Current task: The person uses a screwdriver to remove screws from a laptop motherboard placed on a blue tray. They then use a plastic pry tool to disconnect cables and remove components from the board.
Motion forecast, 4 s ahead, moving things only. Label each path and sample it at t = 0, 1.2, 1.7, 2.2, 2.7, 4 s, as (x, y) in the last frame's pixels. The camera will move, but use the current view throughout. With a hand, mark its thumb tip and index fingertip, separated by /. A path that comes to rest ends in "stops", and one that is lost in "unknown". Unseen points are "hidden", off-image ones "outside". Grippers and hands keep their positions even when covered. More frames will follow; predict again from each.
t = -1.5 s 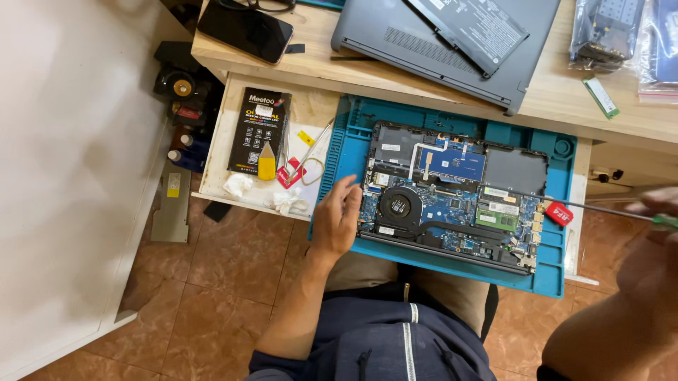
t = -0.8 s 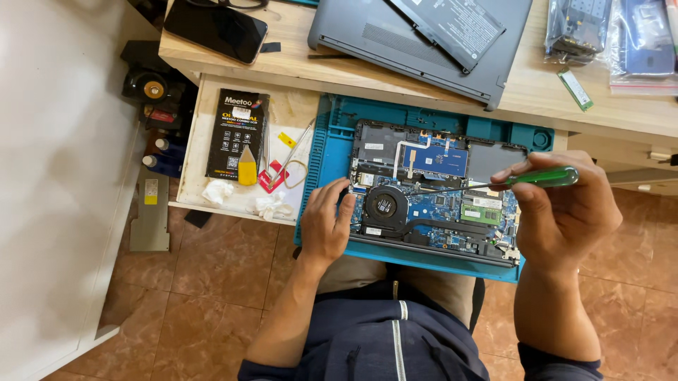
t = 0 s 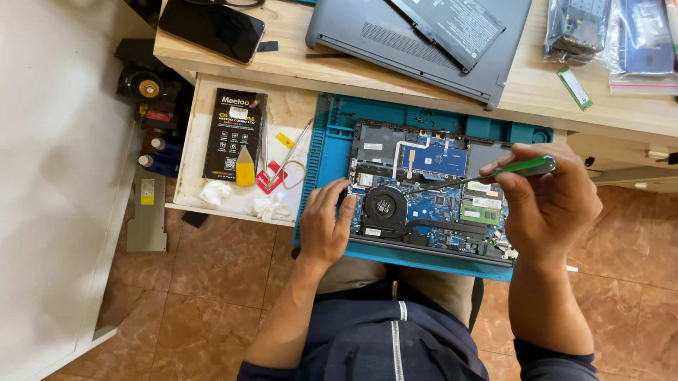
green-handled screwdriver: (492, 175) (455, 167) (477, 166) (422, 151) (410, 143) (403, 138)
left hand: (351, 199)/(349, 182) (350, 199)/(348, 182) (349, 197)/(351, 179) (366, 208)/(367, 190) (363, 206)/(365, 190) (360, 205)/(354, 177)
right hand: (506, 165)/(516, 154) (470, 167)/(502, 127) (485, 169)/(550, 132) (427, 153)/(471, 114) (414, 144)/(451, 105) (403, 138)/(430, 102)

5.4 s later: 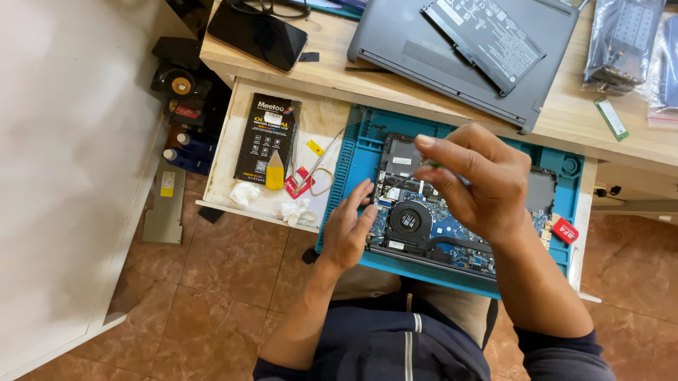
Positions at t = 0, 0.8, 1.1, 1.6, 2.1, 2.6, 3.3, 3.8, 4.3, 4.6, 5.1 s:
green-handled screwdriver: (428, 166) (429, 179) (421, 183) (429, 182) (437, 186) (454, 186) (576, 188) outside (652, 297) (587, 297) (568, 298)
left hand: (372, 207)/(370, 181) (408, 186)/(420, 167) (423, 189)/(413, 190) (429, 193)/(424, 186) (428, 192)/(430, 186) (434, 198)/(428, 182) (396, 204)/(397, 200) (436, 140)/(437, 151) (411, 159)/(414, 151) (390, 207)/(394, 184) (394, 199)/(393, 188)
right hand: (420, 168)/(423, 142) (437, 177)/(429, 151) (414, 209)/(428, 150) (431, 189)/(439, 153) (436, 199)/(459, 153) (447, 190)/(480, 144) (623, 186)/outside outside outside (602, 267)/(615, 247) (582, 264)/(588, 243)

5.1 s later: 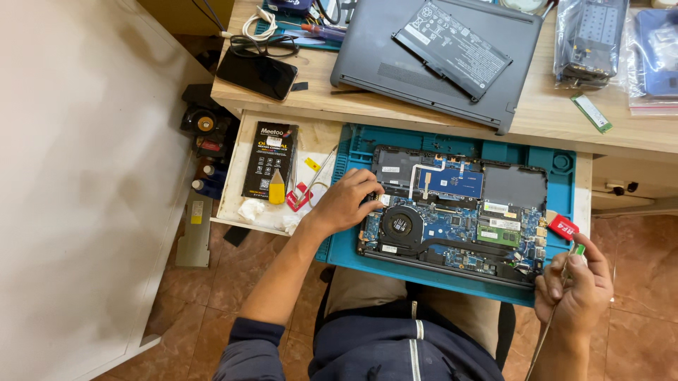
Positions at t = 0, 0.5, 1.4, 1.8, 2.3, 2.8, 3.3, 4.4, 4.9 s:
small Wi-Fi card with white label: (382, 199) (383, 199) (374, 188) (373, 187) (381, 192) stops
left hand: (382, 205)/(381, 194) (381, 204)/(381, 195) (377, 197)/(366, 191) (375, 195)/(362, 182) (378, 212)/(373, 210) (375, 210)/(373, 212) (375, 209)/(374, 209) (372, 206)/(374, 211) (368, 204)/(371, 208)

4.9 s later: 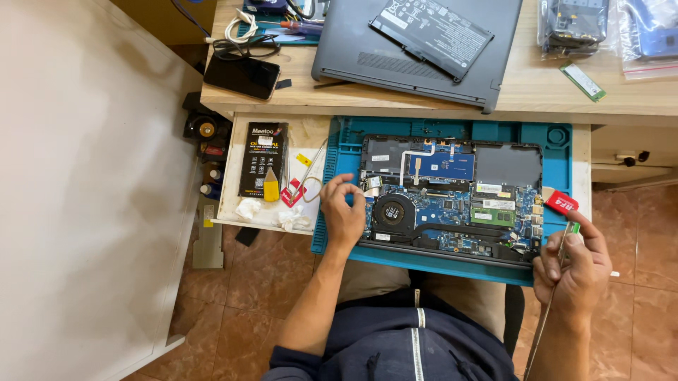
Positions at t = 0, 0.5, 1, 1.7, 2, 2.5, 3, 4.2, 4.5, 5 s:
green-handled screwdriver: (556, 278) (506, 242) (418, 154) (400, 148) (414, 144) (414, 149) (415, 151) (454, 156) (433, 163) (489, 191)
left hand: (357, 194)/(361, 197) (352, 204)/(356, 197) (345, 202)/(351, 197) (342, 203)/(347, 199) (346, 202)/(353, 198) (347, 203)/(355, 198) (346, 202)/(355, 195) (361, 202)/(349, 180) (335, 198)/(342, 183) (353, 234)/(360, 229)
right hand: (570, 234)/(570, 212) (457, 194)/(451, 165) (377, 198)/(358, 196) (373, 189)/(367, 201) (377, 180)/(369, 190) (378, 191)/(371, 195) (376, 193)/(367, 195) (359, 189)/(378, 174) (447, 162)/(449, 106) (527, 185)/(549, 119)

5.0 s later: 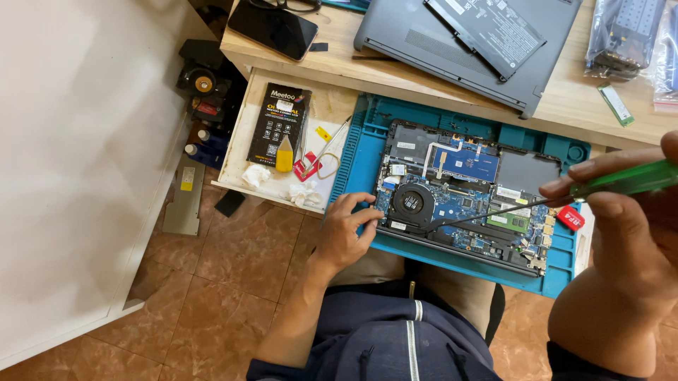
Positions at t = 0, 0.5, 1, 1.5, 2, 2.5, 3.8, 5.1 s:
green-handled screwdriver: (567, 197) (466, 166) (437, 154) (431, 155) (429, 155) (411, 168) (416, 173) (508, 162)
left hand: (374, 220)/(383, 216) (362, 207)/(391, 192) (362, 207)/(389, 181) (364, 206)/(392, 187) (365, 206)/(394, 184) (365, 205)/(395, 184) (419, 181)/(409, 180) (381, 207)/(379, 199)
right hand: (612, 197)/(662, 134) (471, 164)/(508, 132) (437, 153)/(462, 126) (431, 152)/(454, 124) (427, 160)/(450, 122) (409, 173)/(396, 147) (409, 185)/(422, 141) (540, 153)/(613, 109)

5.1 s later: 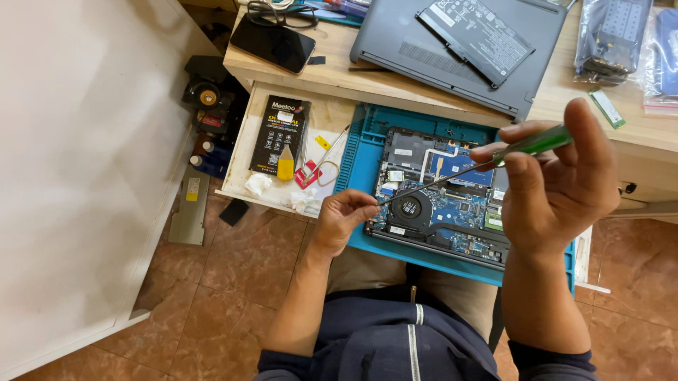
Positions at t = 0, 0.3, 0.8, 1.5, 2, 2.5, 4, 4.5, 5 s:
green-handled screwdriver: (489, 162) (488, 165) (423, 179) (414, 180) (392, 203) (392, 201) (431, 253) (445, 254) (439, 246)
left hand: (378, 210)/(376, 203) (372, 210)/(371, 206) (379, 208)/(387, 210) (379, 206)/(386, 207) (365, 192)/(368, 196) (358, 185)/(364, 190) (422, 129)/(423, 136) (439, 127)/(441, 120) (448, 124)/(451, 118)
right hand: (519, 152)/(580, 109) (523, 153)/(582, 115) (424, 174)/(447, 146) (413, 184)/(425, 151) (390, 216)/(385, 208) (392, 208)/(388, 194) (432, 281)/(426, 261) (432, 267)/(434, 263) (419, 282)/(432, 259)

